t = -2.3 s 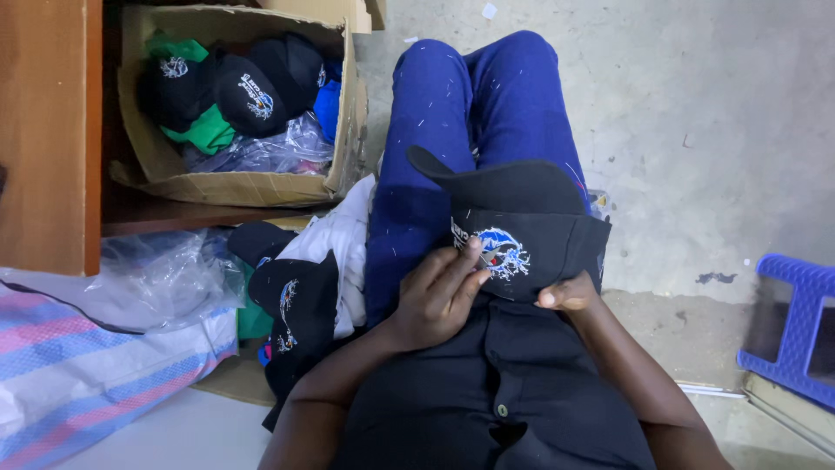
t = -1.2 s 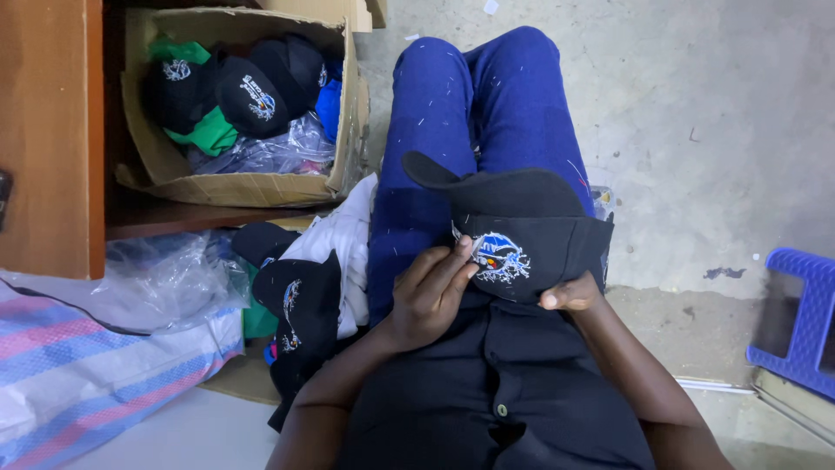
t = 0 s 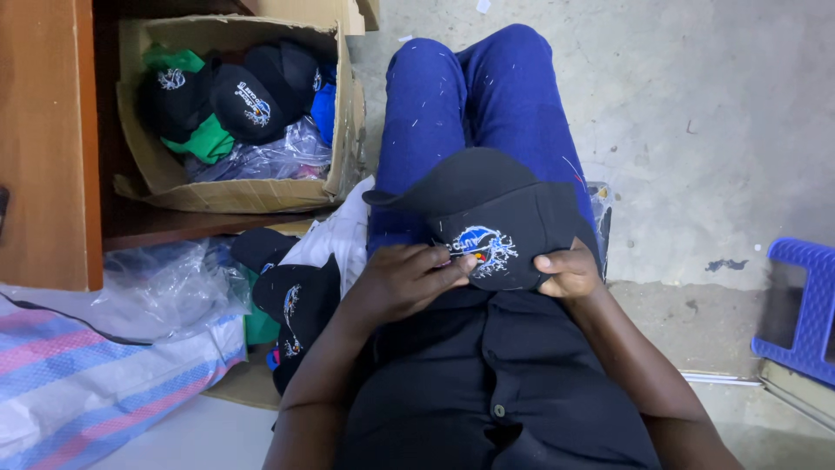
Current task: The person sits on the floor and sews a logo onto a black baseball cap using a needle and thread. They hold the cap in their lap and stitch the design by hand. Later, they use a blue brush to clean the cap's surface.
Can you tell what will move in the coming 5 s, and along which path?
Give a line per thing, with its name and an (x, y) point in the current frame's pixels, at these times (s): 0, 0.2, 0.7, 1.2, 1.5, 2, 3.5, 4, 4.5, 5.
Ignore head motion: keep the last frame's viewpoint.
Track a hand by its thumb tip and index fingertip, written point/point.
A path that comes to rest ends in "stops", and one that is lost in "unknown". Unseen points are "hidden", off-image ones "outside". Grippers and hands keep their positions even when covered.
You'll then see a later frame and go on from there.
left hand: (464, 284)/(471, 271) (460, 283)/(472, 269) (462, 286)/(467, 262) (468, 283)/(471, 258) (472, 280)/(469, 253) (473, 280)/(475, 261) (477, 273)/(485, 253) (473, 281)/(470, 253) (471, 279)/(472, 254) (455, 269)/(463, 249)
right hand: (537, 266)/(518, 235) (534, 273)/(515, 238) (527, 280)/(512, 250) (529, 274)/(515, 242) (523, 283)/(510, 251) (520, 282)/(508, 249) (543, 276)/(537, 247) (534, 279)/(525, 243) stops

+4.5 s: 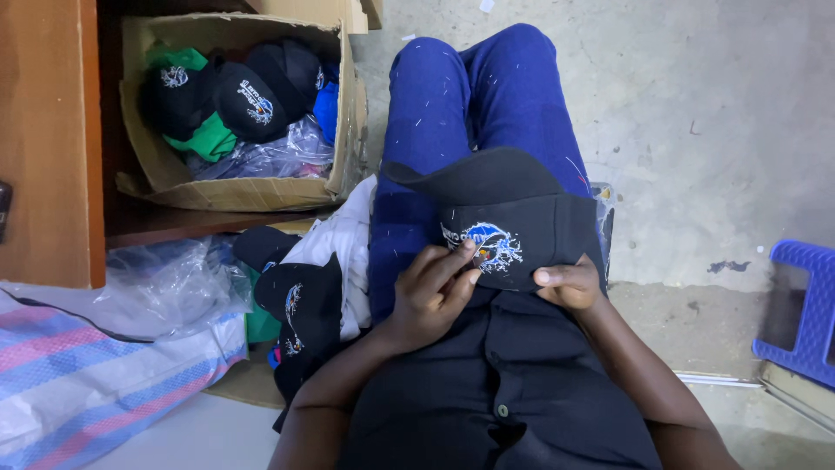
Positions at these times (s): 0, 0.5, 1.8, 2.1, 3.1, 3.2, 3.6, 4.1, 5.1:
small metal thread snips: (476, 257) (468, 259) (475, 261) (481, 264) (481, 274) stops
left hand: (474, 278)/(475, 254) (458, 268)/(466, 249) (477, 281)/(475, 262) (483, 284)/(484, 260) (479, 292)/(485, 267) (486, 291)/(484, 266) (481, 290)/(486, 269) (478, 292)/(478, 269) (486, 289)/(492, 264)
right hand: (539, 281)/(526, 243) (541, 285)/(526, 245) (544, 287)/(528, 248) (548, 281)/(532, 245) (555, 282)/(541, 240) (555, 286)/(541, 246) (553, 283)/(535, 239) (557, 289)/(541, 248) (536, 286)/(512, 248)

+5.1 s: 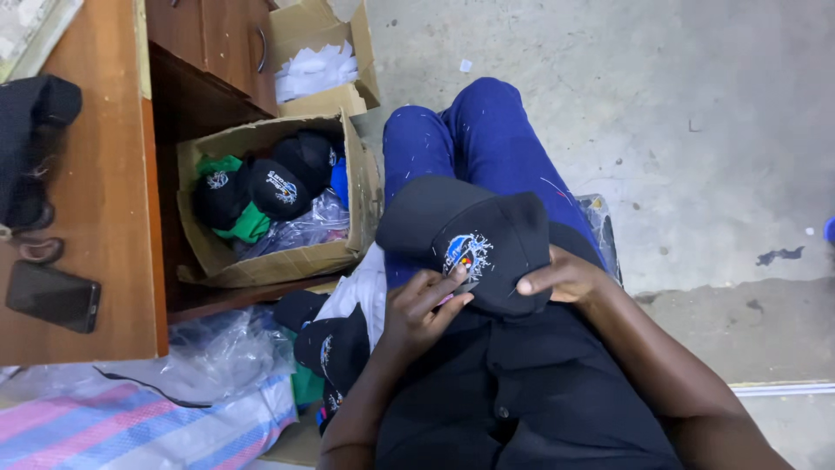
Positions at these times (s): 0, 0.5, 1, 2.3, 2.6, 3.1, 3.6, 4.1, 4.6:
small metal thread snips: (463, 286) (468, 302) (471, 304) (471, 305) (469, 306) (475, 304) (468, 301) stops
left hand: (469, 303)/(467, 280) (470, 315)/(473, 295) (474, 320)/(476, 295) (470, 322)/(472, 299) (469, 321)/(471, 299) (476, 321)/(475, 301) (470, 319)/(466, 297) stops

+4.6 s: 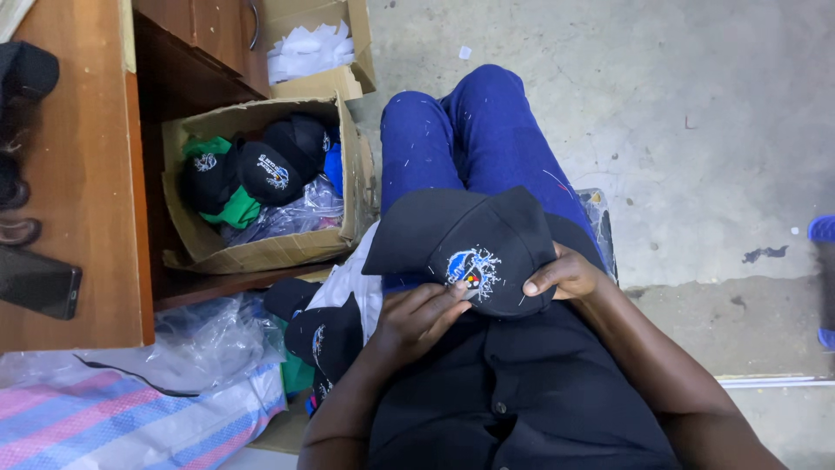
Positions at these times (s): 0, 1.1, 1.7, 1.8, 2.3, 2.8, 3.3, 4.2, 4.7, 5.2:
small metal thread snips: (468, 292) (469, 287) (469, 289) (470, 297) (469, 293) (475, 306) (488, 307) (471, 297) (462, 297) (462, 293)
left hand: (467, 311)/(469, 293) (467, 310)/(467, 284) (472, 310)/(470, 286) (477, 316)/(470, 287) (470, 313)/(469, 294) (473, 322)/(472, 298) (480, 324)/(481, 305) (473, 315)/(465, 289) (462, 313)/(459, 289) (465, 314)/(458, 291)
right hand: (532, 299)/(504, 264) (531, 308)/(505, 281) (531, 309)/(505, 283) (530, 308)/(504, 281) (527, 308)/(500, 278) (525, 308)/(496, 273) (521, 292)/(498, 266) (515, 292)/(493, 250) (517, 293)/(495, 257) (520, 292)/(495, 258)

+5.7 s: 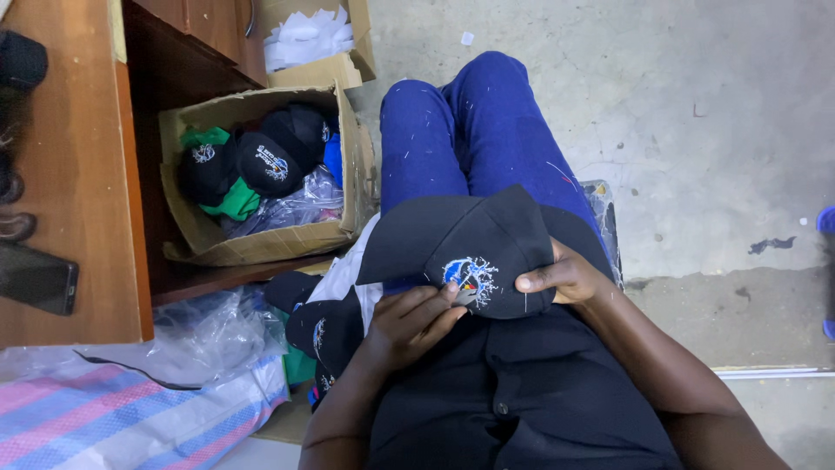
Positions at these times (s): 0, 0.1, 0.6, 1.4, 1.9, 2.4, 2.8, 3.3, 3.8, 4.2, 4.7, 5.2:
black baseball cap with embroidered logo: (463, 249) (464, 249) (465, 249) (467, 247) (468, 249) (462, 247) (460, 250) (465, 242) (458, 235) (458, 208) (533, 104) (541, 81)
small metal thread snips: (463, 298) (465, 297) (465, 291) (466, 290) (469, 289) (466, 278) (459, 290) (459, 276) (459, 254) (448, 224) (462, 214) (274, 224)
purple lighter: hidden hidden hidden hidden hidden hidden (425, 286) hidden hidden hidden (469, 249) (419, 198)
left hand: (463, 313)/(460, 295) (464, 316)/(460, 296) (471, 310)/(463, 288) (470, 310)/(466, 289) (471, 304)/(466, 280) (467, 297)/(459, 268) (459, 305)/(461, 281) (462, 289)/(460, 264) (454, 276)/(453, 253) (448, 244)/(446, 221) (469, 235)/(471, 238) (407, 190)/(403, 190)
right hand: (524, 292)/(500, 254) (523, 291)/(498, 251) (524, 291)/(500, 255) (524, 293)/(501, 258) (520, 297)/(503, 268) (516, 294)/(500, 256) (515, 299)/(497, 258) (511, 286)/(494, 240) (508, 277)/(493, 235) (507, 239)/(494, 197) (569, 149)/(571, 124) (575, 130)/(588, 106)

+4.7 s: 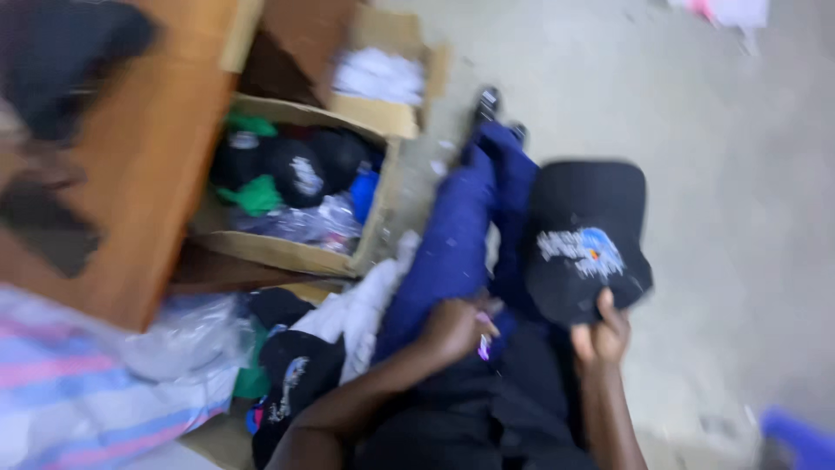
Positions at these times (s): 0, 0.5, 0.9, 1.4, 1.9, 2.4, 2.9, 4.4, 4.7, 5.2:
black baseball cap with embroidered logo: (587, 242) (605, 233) (556, 210) (515, 240) (543, 232) (534, 239) (534, 243) (530, 243) stops
small metal thread snips: (488, 308) (323, 270) (118, 223) (325, 245) (526, 267) (540, 271) (532, 277) (520, 273) stops
purple lighter: (484, 342) (457, 282) (82, 215) (151, 187) stops
left hand: (489, 331)/(488, 333) (451, 273)/(446, 271) (115, 253)/(114, 223) (435, 310)/(447, 288) (522, 286)/(519, 251) (535, 292)/(535, 254) (521, 297)/(529, 262) (515, 290)/(525, 264) (517, 291)/(521, 259) (521, 293)/(519, 263)
right hand: (606, 295)/(614, 273) (623, 291)/(637, 270) (579, 269)/(597, 236) (544, 308)/(560, 263) (548, 304)/(554, 268) (535, 303)/(553, 269) (533, 305)/(559, 272) (531, 298)/(552, 276) (532, 296)/(549, 273) (533, 291)/(545, 272)

